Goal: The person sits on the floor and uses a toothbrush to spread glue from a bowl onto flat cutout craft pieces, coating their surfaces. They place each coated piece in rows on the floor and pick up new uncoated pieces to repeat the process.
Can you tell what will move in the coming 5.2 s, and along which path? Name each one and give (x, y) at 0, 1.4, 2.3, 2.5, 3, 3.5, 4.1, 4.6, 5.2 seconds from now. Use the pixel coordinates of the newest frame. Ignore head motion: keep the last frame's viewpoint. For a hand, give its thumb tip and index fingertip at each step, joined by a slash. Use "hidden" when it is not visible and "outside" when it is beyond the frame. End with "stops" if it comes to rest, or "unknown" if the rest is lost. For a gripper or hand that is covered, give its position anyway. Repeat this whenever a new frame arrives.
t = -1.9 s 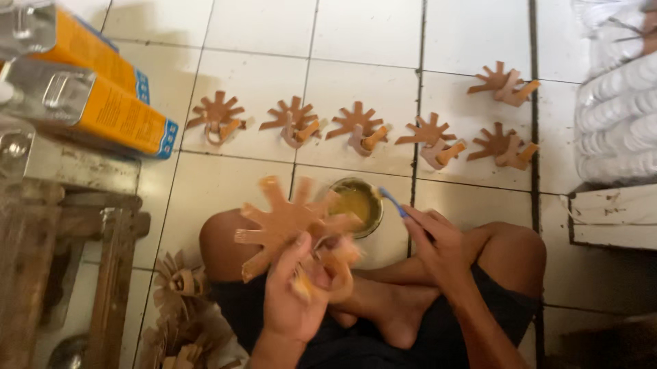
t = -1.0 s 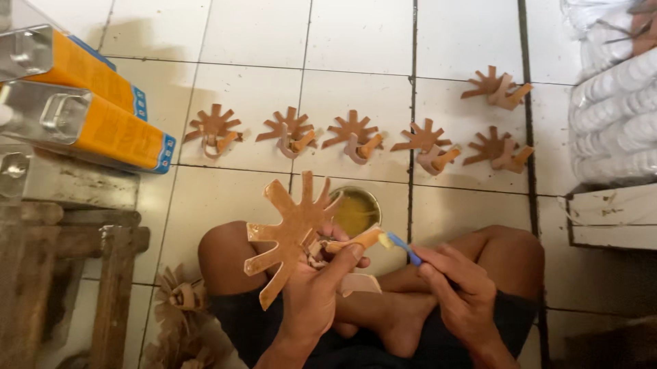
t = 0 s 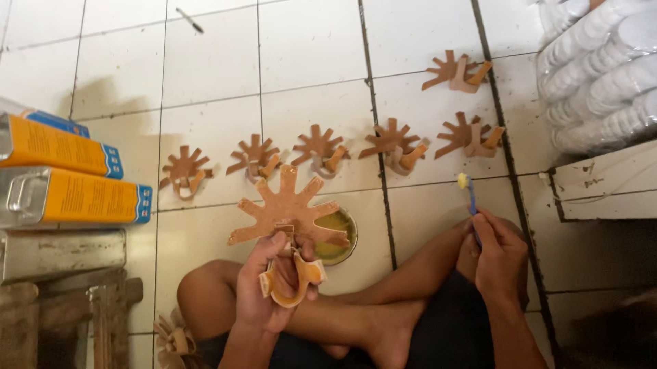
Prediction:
blue toothbrush: (472, 203) (487, 169) (370, 199) (354, 209) (339, 216) (324, 233) (422, 227) (363, 273) (354, 278)
tan fan-shaped cutout with strap: (285, 217) (389, 68) (381, 78) stops
tan fan-shaped cutout with strap: (174, 343) hidden (178, 331) (196, 326) (167, 328) (261, 329) (321, 341) (341, 349) (330, 339)
left hand: (273, 234)/(299, 239) (401, 77)/(406, 84) (151, 328)/(143, 313) (171, 340)/(166, 319) (135, 355)/(123, 343) (222, 323)/(209, 303) (282, 303)/(300, 290) (311, 316)/(326, 298) (295, 299)/(302, 299)
right hand: (481, 218)/(475, 207) (493, 182)/(485, 178) (378, 209)/(375, 202) (360, 218)/(356, 210) (348, 226)/(343, 217) (329, 240)/(331, 233) (433, 246)/(427, 237) (333, 295)/(341, 294) (343, 313)/(333, 281)

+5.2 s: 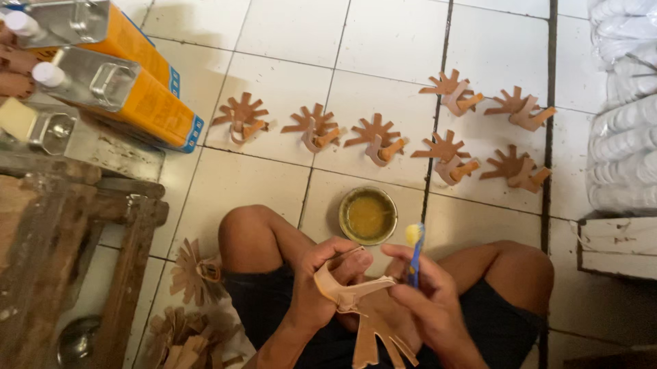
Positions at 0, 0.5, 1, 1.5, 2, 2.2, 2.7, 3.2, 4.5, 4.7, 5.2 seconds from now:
blue toothbrush: (416, 257) (403, 246) (403, 250) (412, 257) (464, 243) (426, 256) (409, 255) (452, 231) (437, 268) (441, 233) (441, 250)
tan fan-shaped cutout with strap: (364, 311) (359, 309) (361, 312) (366, 315) (366, 277) (359, 283) (358, 294) (358, 285) (361, 289) (359, 287) (362, 278)
left hand: (364, 257)/(366, 261) (348, 254)/(358, 252) (360, 261)/(371, 248) (364, 258)/(376, 246) (360, 286)/(365, 265) (357, 278)/(369, 260) (359, 295)/(370, 270) (355, 300)/(368, 271) (357, 288)/(378, 277) (357, 290)/(374, 278) (323, 266)/(347, 254)
right hand: (397, 286)/(391, 255) (420, 265)/(417, 243) (419, 271)/(414, 252) (433, 275)/(430, 257) (474, 260)/(467, 243) (443, 271)/(436, 254) (431, 267)/(422, 249) (462, 247)/(459, 230) (450, 275)/(442, 255) (450, 259)/(445, 244) (410, 258)/(412, 259)

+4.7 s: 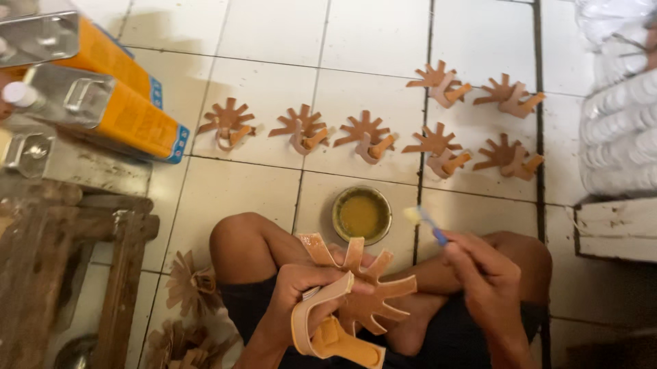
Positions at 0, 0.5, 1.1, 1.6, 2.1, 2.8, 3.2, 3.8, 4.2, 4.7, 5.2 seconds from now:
blue toothbrush: (436, 232) (437, 249) (373, 213) (439, 248) (412, 250) (425, 255) (421, 248) (424, 259) (419, 243) (425, 249) (426, 257)
tan fan-shaped cutout with strap: (353, 295) (358, 283) (284, 270) (336, 277) (337, 283) (347, 273) (342, 272) (338, 258) (339, 259) (337, 245) (334, 243)
left hand: (351, 298)/(368, 285) (317, 273)/(341, 259) (299, 272)/(302, 255) (348, 280)/(357, 264) (345, 287)/(360, 257) (356, 270)/(366, 237) (349, 272)/(353, 236) (338, 254)/(345, 230) (340, 258)/(342, 224) (349, 242)/(363, 241) (348, 243)/(367, 248)
right hand: (447, 257)/(441, 242) (406, 259)/(408, 260) (385, 225)/(382, 217) (462, 258)/(456, 243) (432, 264)/(425, 247) (445, 273)/(440, 255) (438, 269)/(434, 249) (443, 274)/(439, 255) (442, 262)/(439, 243) (446, 269)/(441, 250) (450, 264)/(446, 248)

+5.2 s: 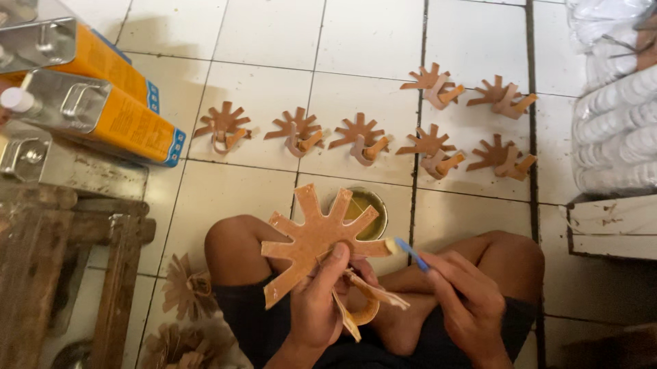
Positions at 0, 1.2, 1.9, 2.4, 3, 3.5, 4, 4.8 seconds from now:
blue toothbrush: (416, 258) (408, 261) (407, 249) (406, 242) (450, 212) (469, 189) (457, 186) (441, 188)
tan fan-shaped cutout with strap: (324, 246) (304, 241) (313, 234) (314, 233) (314, 222) (358, 69) (372, 64) (366, 72)
left hand: (338, 246)/(356, 251) (349, 262)/(336, 256) (313, 236)/(344, 236) (313, 235)/(332, 248) (311, 226)/(331, 220) (344, 66)/(360, 63) (382, 64)/(376, 66) (234, 185)/(232, 174)
right hand: (439, 265)/(434, 249) (427, 275)/(419, 259) (423, 270)/(417, 255) (425, 260)/(421, 245) (460, 227)/(453, 218) (474, 197)/(465, 198) (463, 195)/(457, 193) (445, 190)/(438, 201)

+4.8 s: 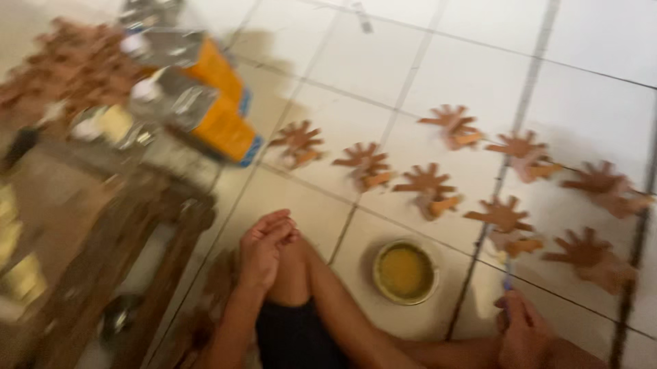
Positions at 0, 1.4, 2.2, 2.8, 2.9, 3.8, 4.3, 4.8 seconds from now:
blue toothbrush: (507, 284) (437, 302) (465, 366) outside outside (451, 359) outside outside
tan fan-shaped cutout with strap: hidden (309, 365) outside outside outside outside outside outside
left hand: (289, 221)/(291, 208) (306, 331)/(319, 315) outside outside outside outside/(404, 354) outside outside
right hand: (512, 288)/(500, 296) (460, 324)/(457, 308) (426, 368)/(428, 368) outside/(427, 365) outside/(425, 367) outside outside outside

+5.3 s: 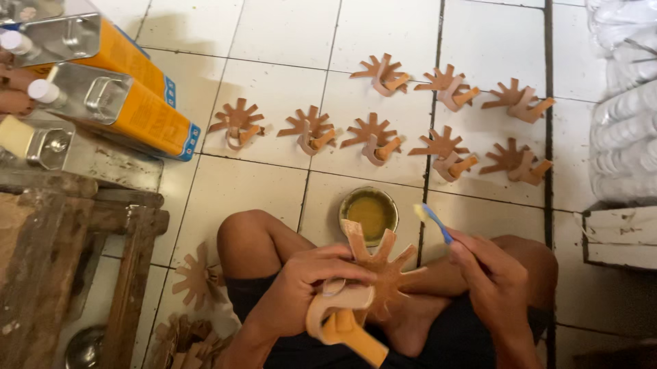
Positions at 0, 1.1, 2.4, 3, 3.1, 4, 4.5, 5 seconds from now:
blue toothbrush: (441, 229) (433, 271) (424, 264) (468, 232) (476, 236) (413, 262) (381, 217) (434, 257)
tan fan-shaped cutout with strap: (368, 289) (363, 294) (365, 301) (351, 289) (346, 289) (345, 290) (316, 273) (351, 276)
left hand: (361, 302)/(373, 277) (358, 292)/(379, 277) (370, 301)/(378, 292) (358, 294)/(364, 274) (357, 292)/(363, 268) (349, 291)/(365, 264) (330, 278)/(337, 257) (363, 281)/(372, 269)
right hand: (454, 248)/(450, 233) (451, 283)/(445, 263) (436, 284)/(425, 262) (482, 253)/(478, 241) (485, 256)/(479, 239) (433, 269)/(422, 252) (392, 230)/(391, 220) (453, 265)/(449, 249)

